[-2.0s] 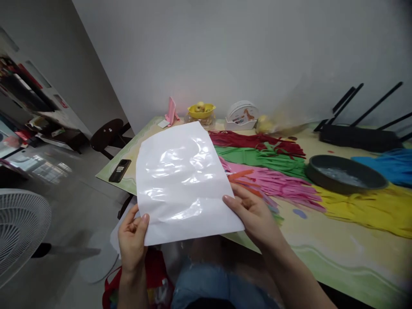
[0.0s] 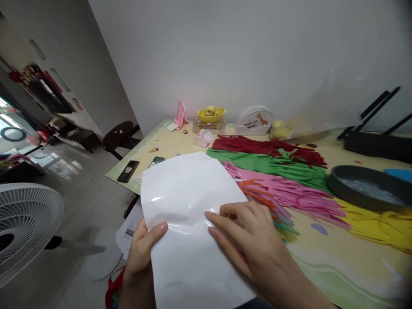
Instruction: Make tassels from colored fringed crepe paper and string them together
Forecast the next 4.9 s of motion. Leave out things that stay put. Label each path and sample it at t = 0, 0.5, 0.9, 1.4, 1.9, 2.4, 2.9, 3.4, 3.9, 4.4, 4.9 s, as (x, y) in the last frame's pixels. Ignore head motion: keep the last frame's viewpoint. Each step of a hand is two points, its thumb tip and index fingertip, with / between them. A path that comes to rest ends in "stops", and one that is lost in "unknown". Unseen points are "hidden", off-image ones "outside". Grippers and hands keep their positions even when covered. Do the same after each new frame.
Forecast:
glossy white sticker sheet: (190, 223) (170, 207) (163, 201) (156, 181) (159, 182) (163, 183) (217, 191) stops
white printed cardboard envelope: (130, 232) (130, 232) (130, 232) (130, 232) (130, 232) (130, 232) (130, 232) (127, 235) (115, 252) hidden hidden
left hand: (168, 222)/(167, 206) (165, 206)/(169, 197) (167, 206)/(175, 197) (168, 200)/(175, 192) (175, 210)/(176, 201) (181, 212)/(185, 202) (147, 234)/(137, 229) unknown
right hand: (216, 227)/(207, 216) (190, 212)/(184, 198) (188, 202)/(185, 197) (187, 194)/(186, 190) (193, 202)/(190, 200) (194, 201)/(191, 200) (195, 206)/(192, 198) (193, 222)/(188, 215) (164, 242)/(160, 221) (250, 244)/(234, 234) (261, 236)/(243, 225)

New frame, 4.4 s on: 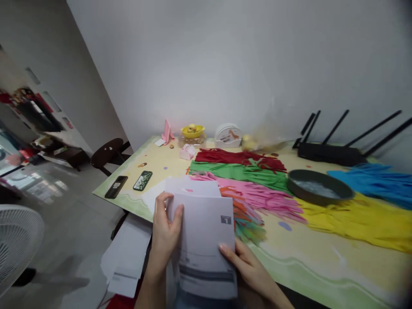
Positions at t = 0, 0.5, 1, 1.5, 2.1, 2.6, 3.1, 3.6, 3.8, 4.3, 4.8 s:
white printed cardboard envelope: (203, 245) (221, 228) (228, 224) (231, 226) (233, 229) (242, 228) (232, 220) (231, 204) (222, 199) (221, 207) (235, 238)
left hand: (177, 205)/(172, 192) (187, 204)/(176, 204) (188, 205)/(179, 199) (194, 208)/(196, 207) (190, 202)/(194, 208) (191, 207)/(192, 220) (190, 206)/(190, 218) (194, 209)/(193, 223) (190, 209)/(191, 221) (184, 205)/(188, 216) (192, 207)/(195, 217)
right hand: (221, 243)/(211, 237) (230, 234)/(218, 228) (225, 226)/(217, 222) (244, 214)/(228, 209) (246, 213)/(245, 231) (256, 206)/(255, 226) (244, 211)/(245, 228) (245, 213)/(246, 231) (239, 214)/(233, 225) (237, 228)/(229, 236) (247, 203)/(239, 205)

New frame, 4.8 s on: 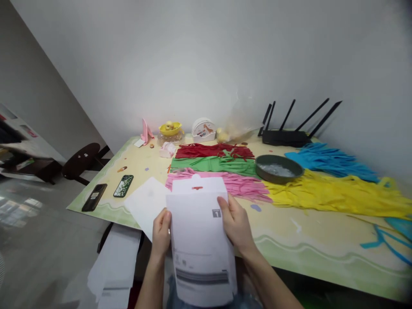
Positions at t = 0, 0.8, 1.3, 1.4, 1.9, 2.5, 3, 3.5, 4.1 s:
white printed cardboard envelope: (200, 242) (202, 243) (200, 246) (200, 248) (202, 261) (208, 277) (209, 282) (213, 278) (224, 276)
left hand: (171, 210)/(175, 219) (171, 212)/(164, 212) (170, 214)/(166, 220) (170, 215)/(166, 220) (169, 216)/(167, 216) (173, 223)/(178, 219) (189, 229)/(197, 220) (197, 225)/(196, 225) (207, 213)/(218, 206)
right hand: (219, 197)/(214, 200) (222, 208)/(225, 203) (224, 212)/(225, 211) (224, 213)/(226, 205) (223, 215)/(225, 211) (228, 219)/(224, 221) (224, 226)/(216, 232) (223, 221)/(214, 225) (234, 211)/(225, 212)

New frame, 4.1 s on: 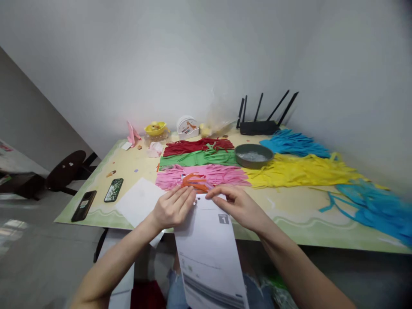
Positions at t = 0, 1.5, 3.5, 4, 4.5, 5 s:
white printed cardboard envelope: (209, 255) (191, 234) (176, 235) (175, 233) (174, 234) (196, 232)
left hand: (191, 203)/(199, 195) (171, 201)/(174, 210) unknown
right hand: (213, 197)/(207, 200) (207, 207)/(202, 204) (197, 196)/(190, 180) (199, 198)/(189, 182) (195, 198)/(187, 187) (203, 194)/(199, 194)

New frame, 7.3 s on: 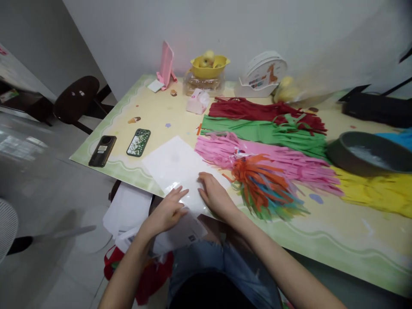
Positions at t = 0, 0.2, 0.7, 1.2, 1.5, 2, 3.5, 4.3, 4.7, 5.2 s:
white printed cardboard envelope: (182, 233) (182, 233) (182, 233) (182, 233) (182, 233) (182, 233) (176, 166) stops
multicolored tassel bundle: (263, 183) (263, 183) (263, 183) (263, 183) (263, 183) (263, 183) (263, 183) (268, 191) (241, 211) (225, 214)
left hand: (188, 211)/(185, 219) (186, 209)/(185, 216) (186, 208)/(185, 214) (185, 206)/(193, 200) (185, 205)/(193, 203) (186, 204)/(190, 198) (120, 204)/(110, 192) (194, 197)/(194, 186) (194, 192)/(194, 183) (197, 200)/(200, 186)
right hand: (202, 189)/(196, 181) (201, 188)/(193, 181) (197, 189)/(190, 184) (193, 189)/(185, 184) (193, 188)/(184, 183) (198, 177)/(200, 169) (189, 207)/(179, 181) (269, 195)/(255, 173) (230, 214)/(215, 200) (215, 205)/(200, 193)

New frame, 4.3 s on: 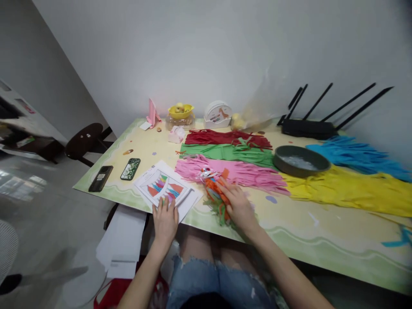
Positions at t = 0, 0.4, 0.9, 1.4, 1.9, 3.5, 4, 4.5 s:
white printed cardboard envelope: (166, 190) (164, 187) (165, 187) (165, 189) (164, 184) (189, 193) (189, 190) (181, 190)
multicolored tassel bundle: (222, 196) (207, 215) (197, 220) (197, 221) (196, 208) hidden hidden hidden
left hand: (175, 209)/(175, 201) (173, 204)/(174, 198) (177, 212)/(179, 200) (144, 180)/(142, 178) (140, 178)/(133, 174) (175, 188)/(176, 181) stops
right hand: (229, 201)/(214, 184) (202, 220)/(190, 210) (191, 214)/(180, 206) (188, 216)/(182, 197) (191, 212)/(180, 202) unknown

